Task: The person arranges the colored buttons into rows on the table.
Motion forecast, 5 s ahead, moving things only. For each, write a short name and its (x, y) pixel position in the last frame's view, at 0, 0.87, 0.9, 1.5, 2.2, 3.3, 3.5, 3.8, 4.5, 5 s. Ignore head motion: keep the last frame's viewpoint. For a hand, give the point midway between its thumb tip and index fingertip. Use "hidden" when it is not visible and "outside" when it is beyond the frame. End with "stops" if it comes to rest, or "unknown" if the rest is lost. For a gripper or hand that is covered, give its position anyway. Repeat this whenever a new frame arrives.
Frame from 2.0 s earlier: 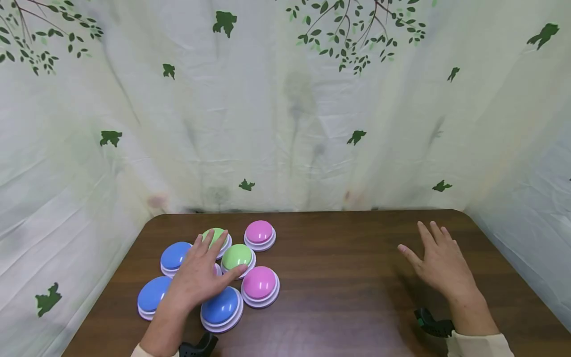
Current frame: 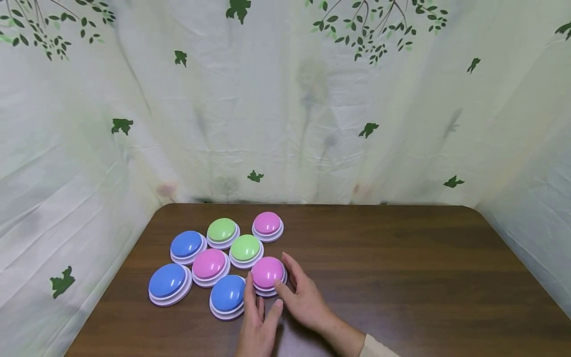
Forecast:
pink button with white base: (268, 275) (271, 273) (272, 272) (313, 241) (330, 233) stops
blue button with white base: (228, 296) (228, 296) (228, 296) (228, 296) (228, 296) (228, 296) (228, 296) (229, 294) (230, 295) (242, 294)
left hand: (258, 285) (261, 282) (262, 281) (302, 244) (313, 230) (246, 277) (216, 287) (203, 291) (207, 296) (220, 295)
right hand: (270, 265) (271, 267) (271, 267) (314, 235) (335, 228) (269, 268) (254, 275) (234, 284) (233, 287) (245, 286)

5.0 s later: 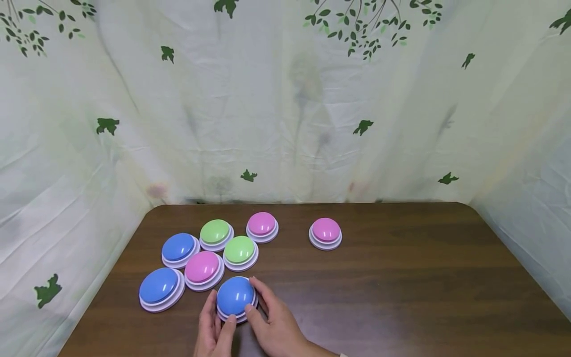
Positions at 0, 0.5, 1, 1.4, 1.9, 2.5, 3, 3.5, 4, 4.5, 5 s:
blue button with white base: (236, 297) (268, 289) (311, 271) (352, 260) (370, 240) (369, 233) stops
left hand: (213, 300) (249, 292) (295, 269) (338, 258) (356, 237) (356, 232) (355, 231) (355, 231) (357, 232) (360, 237) (343, 245)
right hand: (238, 290) (272, 283) (317, 265) (358, 252) (379, 231) (376, 224) (375, 227) (374, 227) (373, 228) (376, 229) (362, 232)

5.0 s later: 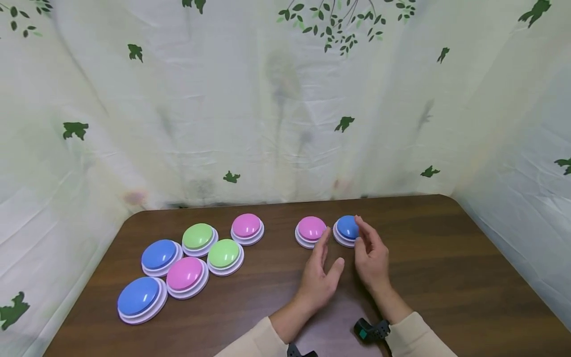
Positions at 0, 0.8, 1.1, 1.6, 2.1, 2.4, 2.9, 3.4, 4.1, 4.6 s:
green button with white base: (225, 256) (225, 256) (225, 256) (225, 255) (225, 255) (227, 254) (239, 256) (275, 260) (348, 252) (382, 247)
left hand: (328, 243) (236, 262) (221, 263) (216, 261) (215, 261) (217, 262) (231, 267) (266, 273) (344, 263) (377, 255)
right hand: (347, 228) (257, 251) (236, 250) (230, 251) (228, 251) (231, 250) (244, 252) (282, 259) (360, 251) (395, 244)

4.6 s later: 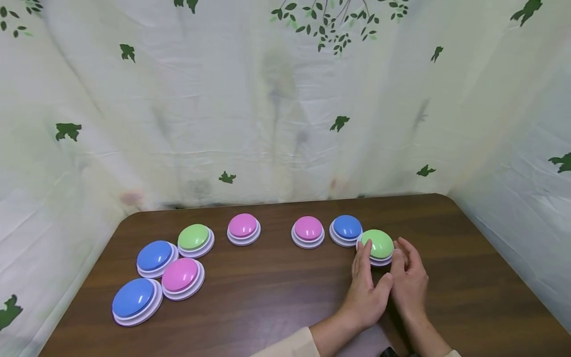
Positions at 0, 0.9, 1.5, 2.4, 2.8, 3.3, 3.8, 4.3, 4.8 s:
green button with white base: (377, 246) (386, 229) stops
left hand: (372, 254) (378, 237) (379, 234) (377, 244) (330, 256) (252, 254) (226, 226) stops
right hand: (389, 243) (401, 224) (396, 221) (398, 227) (346, 246) (274, 253) (245, 223) stops

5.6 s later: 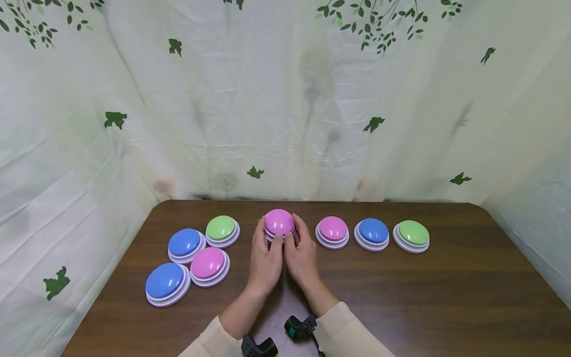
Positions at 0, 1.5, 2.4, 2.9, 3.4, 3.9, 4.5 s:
pink button with white base: (279, 224) (439, 273) (453, 245) (451, 239) stops
left hand: (264, 224) (429, 278) (455, 261) stops
right hand: (282, 223) (455, 265) (471, 238) (467, 231) (465, 229) stops

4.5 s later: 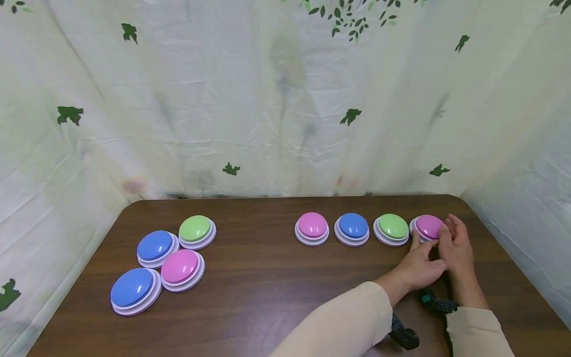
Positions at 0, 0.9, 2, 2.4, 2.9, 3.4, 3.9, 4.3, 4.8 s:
pink button with white base: (181, 269) (181, 269) (181, 267) (182, 267) (184, 267) (205, 262) (244, 265) (279, 264) (309, 263)
left hand: (437, 252) (364, 272) (165, 281) (165, 278) (168, 279) (184, 283) (223, 288) (258, 288) (290, 281)
right hand: (441, 220) (371, 242) (184, 259) (181, 261) (184, 261) (207, 259) (247, 266) (281, 267) (313, 264)

